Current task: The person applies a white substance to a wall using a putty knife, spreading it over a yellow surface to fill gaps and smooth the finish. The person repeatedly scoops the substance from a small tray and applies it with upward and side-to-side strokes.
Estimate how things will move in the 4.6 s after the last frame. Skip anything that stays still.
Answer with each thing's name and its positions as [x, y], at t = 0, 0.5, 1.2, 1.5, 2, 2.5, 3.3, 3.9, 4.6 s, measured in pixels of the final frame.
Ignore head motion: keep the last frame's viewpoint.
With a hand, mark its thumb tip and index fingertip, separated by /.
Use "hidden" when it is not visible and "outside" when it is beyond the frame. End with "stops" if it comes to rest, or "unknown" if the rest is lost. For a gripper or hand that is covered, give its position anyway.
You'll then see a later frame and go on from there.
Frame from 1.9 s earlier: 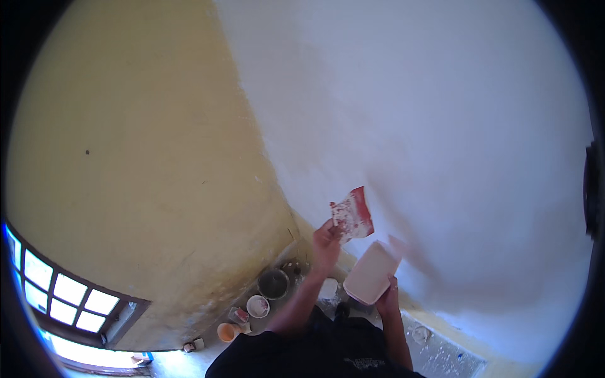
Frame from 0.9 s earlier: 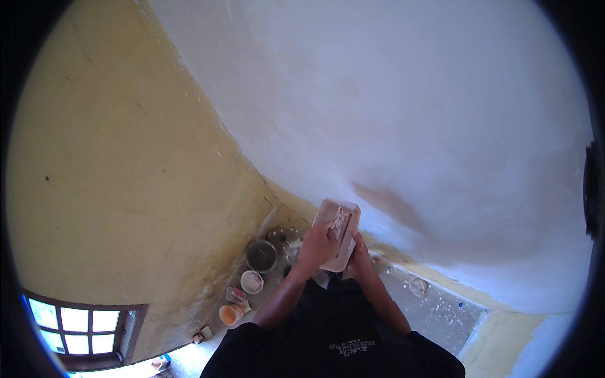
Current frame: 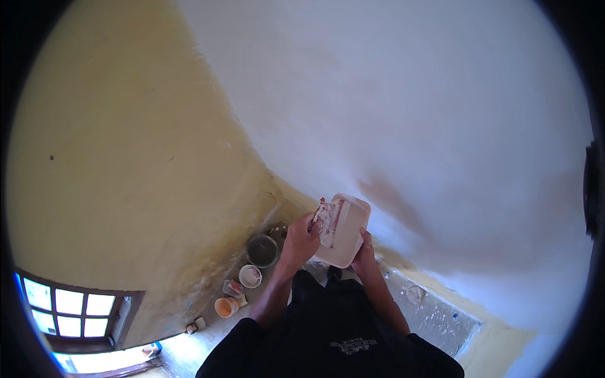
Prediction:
red putty knife: [330, 222] [329, 221] [261, 136] [315, 160] [268, 137] [323, 127] [315, 195] [292, 126] [298, 137]
pink plastic putty tray: [341, 231] [351, 224] [375, 250] [380, 250] [373, 249] [374, 246] [381, 249] [375, 249] [373, 248]
left hand: [318, 224]/[320, 217] [320, 227]/[325, 218] [275, 146]/[270, 139] [317, 179]/[311, 162] [267, 140]/[271, 140] [320, 157]/[312, 137] [318, 199]/[317, 194] [302, 145]/[301, 136] [308, 159]/[299, 147]
right hand: [362, 228]/[350, 223] [373, 222]/[359, 218] [398, 251]/[385, 240] [400, 254]/[388, 240] [397, 252]/[385, 239] [397, 248]/[383, 236] [402, 252]/[392, 240] [396, 253]/[385, 240] [393, 251]/[382, 238]

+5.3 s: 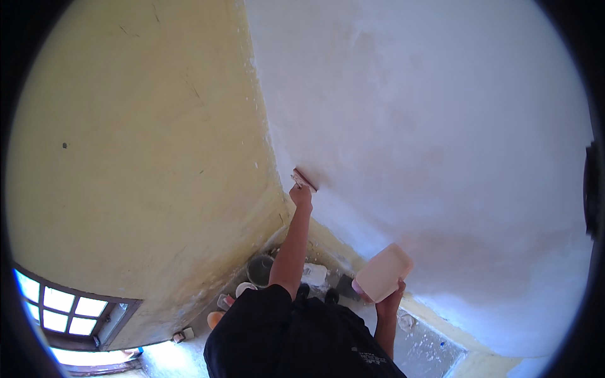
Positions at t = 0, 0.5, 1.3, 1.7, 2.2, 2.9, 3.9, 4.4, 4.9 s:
red putty knife: [303, 180] [336, 165] [365, 193] [308, 189] [382, 182] [378, 219] [432, 203] [322, 177] [315, 212]
pink plastic putty tray: [383, 273] [382, 271] [389, 277] [393, 277] [389, 279] [400, 289] [397, 286] [398, 295] [399, 284]
left hand: [301, 185]/[305, 187] [343, 180]/[346, 177] [364, 215]/[363, 197] [309, 195]/[311, 196] [379, 209]/[377, 193] [373, 236]/[375, 227] [416, 229]/[418, 212] [329, 194]/[321, 182] [315, 216]/[315, 216]
right hand: [402, 278]/[392, 267] [401, 276]/[392, 264] [408, 281]/[399, 269] [410, 283]/[401, 271] [406, 282]/[398, 272] [417, 294]/[408, 282] [414, 284]/[405, 275] [416, 297]/[406, 284] [417, 287]/[407, 276]

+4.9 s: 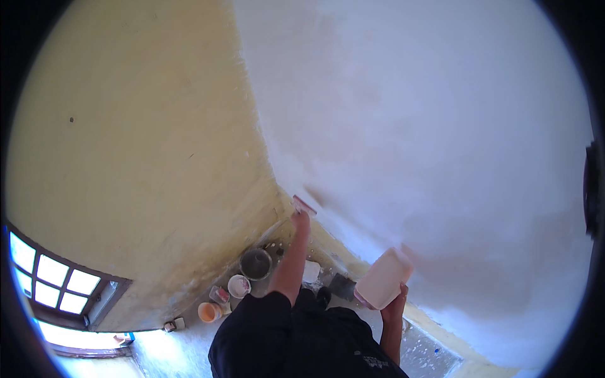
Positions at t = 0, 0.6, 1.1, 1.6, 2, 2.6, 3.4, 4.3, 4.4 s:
red putty knife: [303, 205] [325, 184] [341, 202] [303, 162] [318, 192] [307, 210] [308, 230] [270, 208] [270, 208]
pink plastic putty tray: [383, 279] [367, 275] [372, 278] [371, 271] [364, 267] [364, 270] [331, 249] [278, 223] [278, 223]
left hand: [303, 209]/[304, 209] [322, 196]/[325, 193] [337, 219]/[336, 205] [308, 175]/[310, 173] [322, 200]/[319, 186] [307, 218]/[307, 217] [297, 220]/[296, 221] [264, 215]/[265, 213] [263, 214]/[263, 213]
right hand: [402, 282]/[392, 271] [390, 276]/[377, 266] [394, 279]/[381, 268] [391, 275]/[379, 264] [383, 269]/[372, 258] [383, 273]/[373, 262] [350, 251]/[337, 242] [289, 225]/[283, 220] [289, 224]/[283, 219]

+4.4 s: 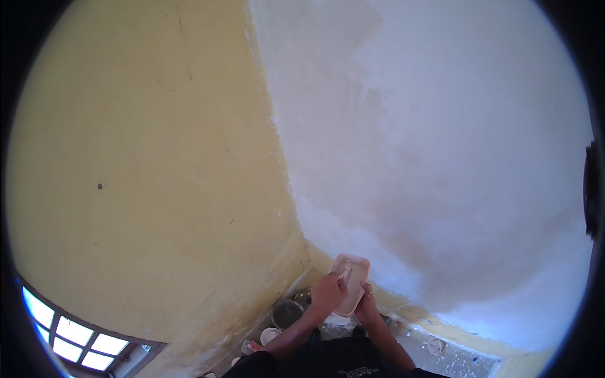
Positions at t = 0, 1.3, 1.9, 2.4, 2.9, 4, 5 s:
red putty knife: [346, 272] [286, 72] hidden hidden hidden hidden hidden
pink plastic putty tray: [349, 283] [366, 311] hidden hidden hidden hidden hidden
left hand: [341, 279]/[339, 278] [251, 79]/[263, 79] unknown
right hand: [362, 283]/[351, 278] [388, 308]/[373, 299] unknown

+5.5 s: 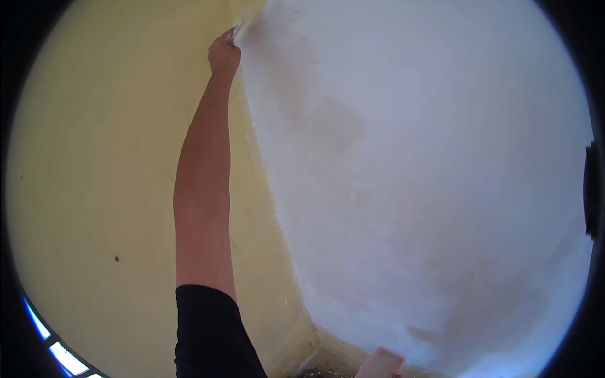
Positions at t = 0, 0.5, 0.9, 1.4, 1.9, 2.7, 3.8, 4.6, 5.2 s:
red putty knife: [235, 31] [309, 128] [314, 124] [257, 117] [366, 141] [323, 335] [301, 345] [287, 339] [210, 236]
pink plastic putty tray: [380, 365] [390, 366] [389, 363] [398, 357] [407, 336] [342, 349] [303, 350] [300, 347] [297, 345]
left hand: [229, 43]/[234, 29] [295, 162]/[302, 141] [316, 158]/[316, 131] [263, 127]/[258, 115] [366, 174]/[367, 149] [320, 337]/[321, 334] [293, 344]/[296, 337] [276, 335]/[281, 333] [205, 245]/[210, 243]
right hand: [400, 344]/[379, 340] [402, 352]/[382, 348] [405, 354]/[384, 352] [416, 355]/[394, 353] [429, 330]/[408, 325] [359, 347]/[369, 336] [318, 344]/[329, 338] [316, 344]/[328, 337] [310, 340]/[322, 338]

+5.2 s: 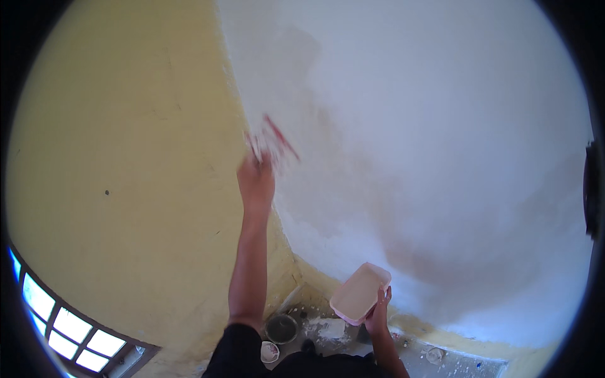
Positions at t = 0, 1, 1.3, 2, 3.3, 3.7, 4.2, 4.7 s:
red putty knife: [271, 143] [210, 64] [246, 42] [240, 137] [218, 105] [191, 123] [212, 103] [207, 141]
pink plastic putty tray: [360, 294] [330, 286] [320, 281] [292, 275] [278, 274] stops
left hand: [265, 155]/[268, 154] [210, 63]/[207, 72] [248, 70]/[249, 56] [236, 158]/[238, 140] [222, 127]/[216, 109] [191, 129]/[191, 121] [204, 126]/[208, 109] [207, 154]/[201, 141]
right hand: [382, 287]/[385, 284] [351, 280]/[354, 278] [340, 275]/[343, 272] [310, 272]/[313, 268] [293, 271]/[298, 266] [290, 270]/[294, 265] [291, 272]/[296, 266] [287, 270]/[290, 263]

